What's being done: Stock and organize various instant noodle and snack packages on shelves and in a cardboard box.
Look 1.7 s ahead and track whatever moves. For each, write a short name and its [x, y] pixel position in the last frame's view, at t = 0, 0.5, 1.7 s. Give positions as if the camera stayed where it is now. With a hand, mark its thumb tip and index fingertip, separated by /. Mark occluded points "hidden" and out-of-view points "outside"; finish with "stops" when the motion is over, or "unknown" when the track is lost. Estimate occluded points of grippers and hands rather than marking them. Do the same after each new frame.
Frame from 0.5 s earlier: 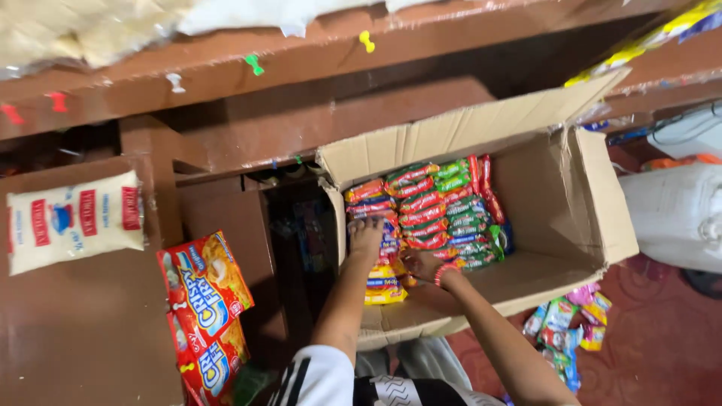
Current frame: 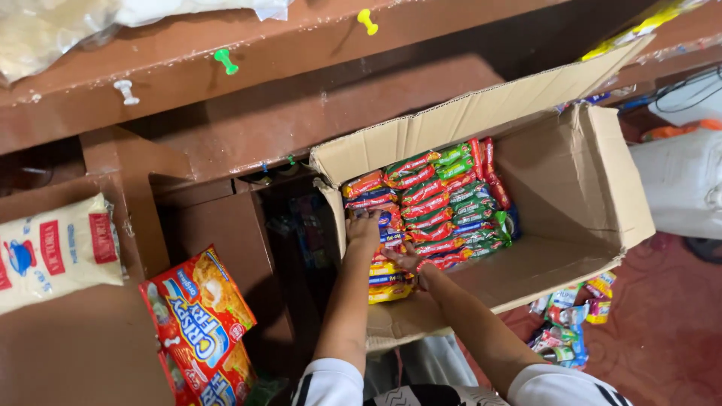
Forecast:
blue and orange noodle packet: [386, 223] [380, 219] [329, 368]
left hand: [373, 223]/[378, 211] [366, 220]/[370, 209] outside/[294, 397]
right hand: [387, 241]/[395, 239] [401, 236]/[398, 237] [314, 354]/[288, 335]

